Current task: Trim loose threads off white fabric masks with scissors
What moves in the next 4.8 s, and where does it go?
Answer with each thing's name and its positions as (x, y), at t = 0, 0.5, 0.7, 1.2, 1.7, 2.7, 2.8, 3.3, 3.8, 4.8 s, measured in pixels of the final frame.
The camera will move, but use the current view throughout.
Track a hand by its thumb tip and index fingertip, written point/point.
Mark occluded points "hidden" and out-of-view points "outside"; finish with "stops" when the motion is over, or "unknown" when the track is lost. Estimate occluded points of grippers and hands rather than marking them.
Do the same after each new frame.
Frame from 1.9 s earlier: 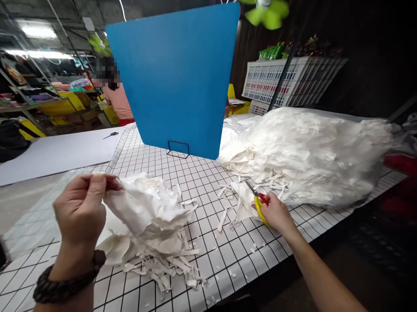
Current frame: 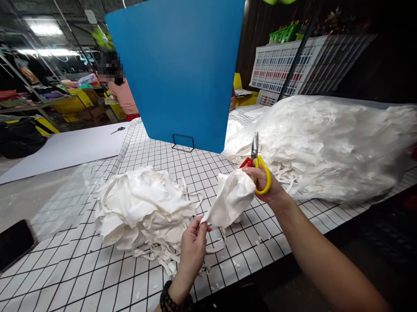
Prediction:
scissors with red and yellow handles: (255, 163) (246, 164) (227, 187) (246, 223) (256, 247) (252, 248) (252, 249) (253, 249) (252, 251) (249, 228)
white fabric mask: (231, 199) (235, 203) (226, 214) (219, 208) (223, 211) stops
left hand: (208, 220)/(209, 220) (223, 232)/(229, 246) (225, 235)/(230, 242) (225, 233)/(233, 241) (228, 231)/(235, 244) (228, 233)/(232, 248) (228, 234)/(232, 249) (228, 236)/(231, 248) (229, 238)/(234, 248) (246, 251)/(256, 258)
right hand: (242, 170)/(248, 172) (233, 171)/(239, 170) (219, 192)/(229, 186) (233, 231)/(242, 222) (249, 258)/(257, 241) (243, 259)/(254, 244) (243, 258)/(255, 244) (246, 256)/(256, 248) (241, 266)/(254, 250) (237, 226)/(239, 230)

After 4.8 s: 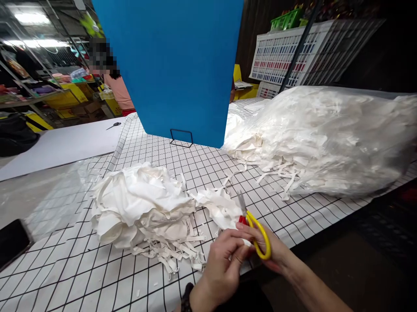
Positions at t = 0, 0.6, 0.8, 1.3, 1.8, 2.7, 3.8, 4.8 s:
scissors with red and yellow handles: (250, 224) (274, 200) (272, 199) (278, 200) (228, 210) (234, 206) (246, 231) (248, 235)
white fabric mask: (222, 210) (238, 208) (236, 202) (237, 204) (237, 210) (218, 209) (222, 211) (224, 211)
left hand: (248, 249)/(258, 255) (203, 192)/(204, 195) (195, 179)/(196, 180) (209, 217)/(205, 202) (220, 211)/(214, 211) (221, 219)/(222, 226) (223, 222)/(226, 233) (224, 224)/(229, 232)
right hand: (238, 223)/(240, 226) (262, 208)/(269, 201) (263, 210)/(268, 202) (269, 204)/(276, 199) (225, 216)/(230, 207) (225, 211)/(234, 201) (240, 241)/(246, 226) (240, 241)/(252, 233)

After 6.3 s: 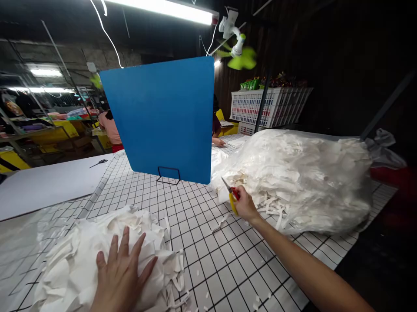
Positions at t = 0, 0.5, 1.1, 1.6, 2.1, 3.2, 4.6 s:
scissors with red and yellow handles: (232, 194) (244, 239) (269, 249) (227, 284) (196, 275) (228, 252) outside
white fabric mask: (225, 191) (220, 233) (207, 241) (202, 252) (198, 253) (193, 264) (191, 269)
left hand: (153, 254)/(145, 234) (236, 257)/(243, 263) (188, 243)/(197, 234) (210, 275)/(204, 257) (186, 304)/(183, 288) (189, 289)/(195, 305) (194, 302)/outside
right hand: (229, 198)/(231, 193) (235, 248)/(236, 240) (250, 244)/(251, 238) (211, 296)/(224, 280) (198, 281)/(201, 266) (214, 261)/(223, 251) outside/(226, 309)

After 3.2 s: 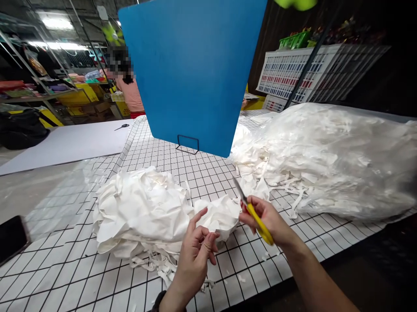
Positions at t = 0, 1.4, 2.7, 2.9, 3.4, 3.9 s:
scissors with red and yellow handles: (251, 213) (246, 257) (244, 260) (259, 244) (247, 203) (243, 201)
white fabric mask: (216, 217) (214, 220) (215, 222) (216, 222) (207, 217) (213, 229)
left hand: (214, 233)/(218, 245) (218, 243)/(222, 254) (217, 246)/(224, 258) (215, 244)/(221, 255) (182, 224)/(188, 232) (172, 224)/(173, 233)
right hand: (238, 217)/(245, 212) (234, 269)/(245, 252) (233, 268)/(250, 261) (244, 247)/(257, 241) (236, 205)/(242, 200) (236, 209)/(243, 201)

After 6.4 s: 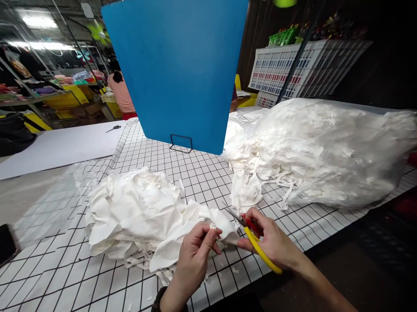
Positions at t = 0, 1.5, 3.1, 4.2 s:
scissors with red and yellow handles: (251, 234) (244, 248) (249, 189) (244, 184)
white fabric mask: (192, 230) (189, 232) hidden (139, 203)
white fabric mask: (246, 190) (246, 190) (245, 196) (247, 213)
left hand: (215, 230)/(221, 237) (221, 238)/(227, 248) unknown
right hand: (238, 243)/(246, 227) (234, 260)/(250, 244) (250, 193)/(256, 190) (236, 187)/(243, 184)

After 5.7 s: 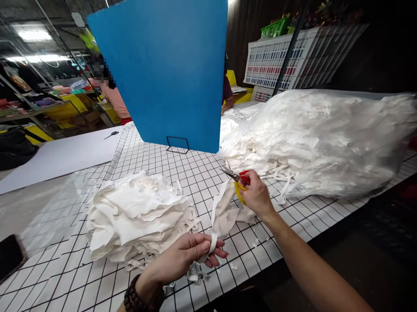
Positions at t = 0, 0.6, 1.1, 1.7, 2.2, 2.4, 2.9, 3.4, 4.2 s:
scissors with red and yellow handles: (239, 182) (237, 219) (230, 235) (247, 231) (242, 248) (241, 249) (242, 251) (243, 252) (256, 237)
left hand: (213, 239)/(223, 248) (214, 227)/(218, 238) (215, 233)/(220, 243) (216, 229)/(222, 236) (218, 234)/(220, 247) (218, 235)/(221, 248) (218, 237)/(221, 251) (218, 237)/(222, 252) (214, 234)/(219, 246)
right hand: (240, 185)/(241, 181) (226, 229)/(233, 217) (216, 245)/(224, 227) (232, 238)/(242, 228) (232, 259)/(244, 241) (231, 260)/(243, 242) (232, 259)/(243, 246) (233, 257)/(247, 250) (241, 242)/(254, 236)

